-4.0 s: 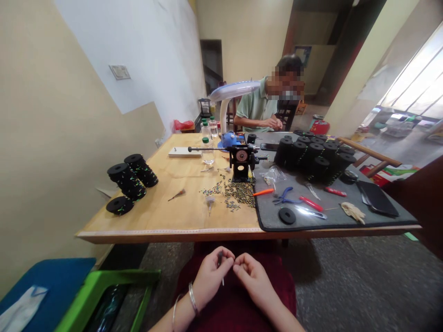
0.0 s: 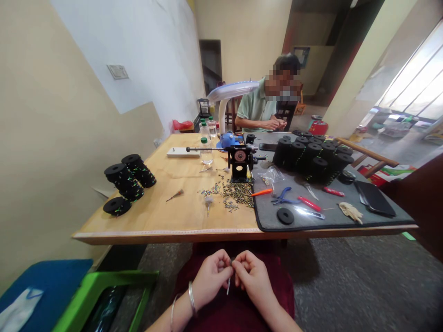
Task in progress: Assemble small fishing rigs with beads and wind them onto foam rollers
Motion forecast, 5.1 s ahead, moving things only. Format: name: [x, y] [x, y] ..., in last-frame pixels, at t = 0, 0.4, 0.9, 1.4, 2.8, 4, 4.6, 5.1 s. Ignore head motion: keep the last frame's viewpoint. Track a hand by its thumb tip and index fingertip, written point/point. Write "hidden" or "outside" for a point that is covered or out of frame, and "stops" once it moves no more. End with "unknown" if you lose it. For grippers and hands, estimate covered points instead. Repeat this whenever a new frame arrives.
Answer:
small tufted bundle of line stoppers with a white stem: [230, 276] [231, 276] [229, 276] [227, 274] [227, 277] [221, 265] [218, 255] [209, 265]
left hand: [236, 267]/[229, 267] [239, 267]/[230, 267] [236, 260]/[231, 264] [235, 258]/[230, 262] [241, 265]/[234, 269] [236, 260]/[235, 265] [230, 251]/[229, 257] [223, 248]/[222, 251]
right hand: [232, 259]/[235, 267] [233, 259]/[237, 267] [238, 257]/[241, 268] [234, 261]/[239, 272] [235, 258]/[237, 266] [236, 261]/[238, 266] [240, 273]/[242, 277] [241, 267]/[244, 271]

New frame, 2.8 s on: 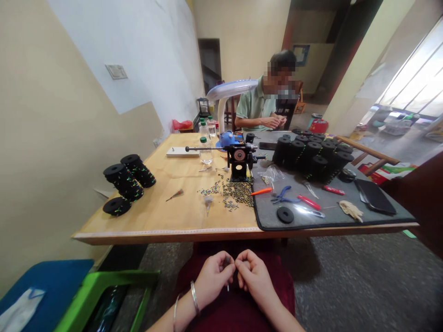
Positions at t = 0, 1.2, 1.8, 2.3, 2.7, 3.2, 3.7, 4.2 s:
small tufted bundle of line stoppers with a white stem: [227, 276] [221, 264] [218, 255] [209, 264] [218, 274] [215, 273] [214, 269] hidden
left hand: [240, 264]/[234, 268] [236, 260]/[235, 265] [230, 250]/[229, 257] [222, 247]/[221, 251] [238, 260]/[235, 263] [234, 253]/[230, 259] [235, 251]/[231, 258] [237, 260]/[238, 266]
right hand: [235, 258]/[237, 265] [236, 260]/[238, 265] [240, 272]/[242, 276] [241, 266]/[244, 270] [236, 264]/[242, 272] [238, 265]/[242, 273] [238, 266]/[241, 275] [234, 261]/[233, 259]

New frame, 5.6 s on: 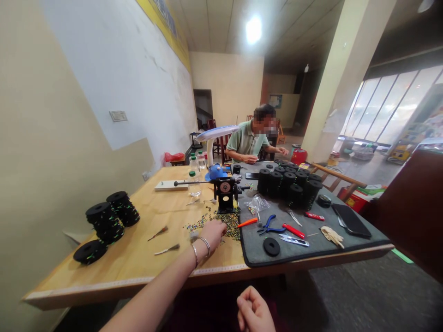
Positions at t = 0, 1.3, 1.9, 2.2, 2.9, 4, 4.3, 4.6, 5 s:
tiny dark and gold bead: hidden [216, 302] [217, 303] [217, 303] [218, 305] [218, 305] [222, 310] [235, 296] hidden
left hand: [223, 232]/[225, 236] [216, 297]/[218, 298] [218, 298]/[220, 300] [218, 298]/[220, 301] [219, 298]/[221, 301] [215, 291]/[214, 298] [209, 289]/[206, 296] [193, 288]/[188, 295] [221, 289]/[219, 300]
right hand: [239, 294]/[241, 305] [216, 315]/[221, 328] [216, 315]/[221, 327] [215, 314]/[221, 326] [216, 311]/[222, 323] [217, 307]/[221, 320] [225, 313]/[223, 320] [238, 296]/[236, 301] [239, 296]/[234, 290]

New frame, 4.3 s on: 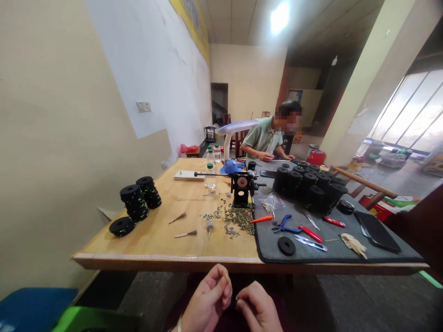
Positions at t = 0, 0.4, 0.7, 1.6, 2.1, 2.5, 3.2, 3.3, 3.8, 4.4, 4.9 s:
small tufted bundle of line stoppers with a white stem: [187, 234] [187, 234] [187, 234] [187, 234] [187, 234] [192, 236] [229, 308] [228, 309] [229, 309] [231, 310] [227, 304]
tiny dark and gold bead: [237, 298] [250, 287] hidden hidden hidden hidden hidden hidden hidden hidden hidden
left hand: [229, 276]/[225, 282] [218, 273]/[213, 278] [243, 279]/[240, 288] [233, 288]/[233, 296] [208, 252]/[211, 253] [193, 237]/[194, 242] [235, 297]/[226, 300] [236, 297]/[227, 301] [239, 300]/[229, 303] [237, 294]/[232, 297] [234, 290]/[229, 295]
right hand: [241, 301]/[238, 307] [253, 288]/[250, 292] [255, 288]/[249, 282] [229, 299]/[228, 308] unknown

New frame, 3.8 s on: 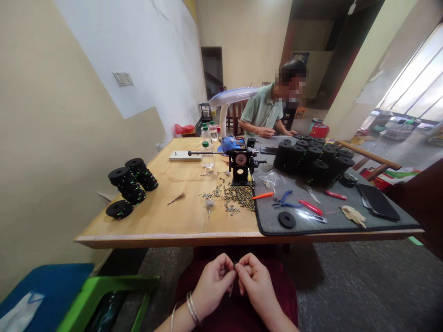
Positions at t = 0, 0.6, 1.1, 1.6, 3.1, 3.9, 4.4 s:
small tufted bundle of line stoppers with a white stem: [231, 279] [233, 279] [229, 274] [223, 268] [228, 274] [221, 272] [213, 264]
left hand: [241, 270]/[231, 273] [239, 265]/[234, 268] [236, 262]/[231, 266] [234, 263]/[232, 268] [238, 278]/[238, 274] [234, 265]/[235, 264] [223, 253]/[223, 253]
right hand: [235, 263]/[239, 272] [239, 261]/[242, 272] [238, 263]/[242, 276] [238, 263]/[243, 275] [244, 257]/[245, 266] [234, 271]/[239, 278] [240, 274]/[244, 278]

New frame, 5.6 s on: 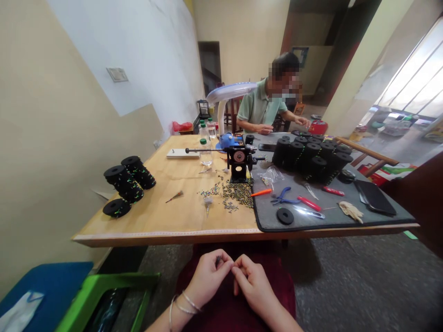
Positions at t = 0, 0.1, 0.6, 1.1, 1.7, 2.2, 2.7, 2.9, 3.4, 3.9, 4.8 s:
small tufted bundle of line stoppers with a white stem: [219, 266] [221, 268] [230, 274] [231, 278] [233, 277] [231, 277] [230, 275] [230, 276] [231, 279] [232, 279] [224, 264]
right hand: [232, 265]/[236, 276] [235, 262]/[239, 273] [240, 256]/[243, 266] [235, 260]/[239, 270] [236, 261]/[240, 270] [237, 259]/[241, 270] [234, 264]/[239, 276] [234, 265]/[239, 277] [236, 260]/[239, 270] [240, 256]/[242, 266] [236, 262]/[238, 270]

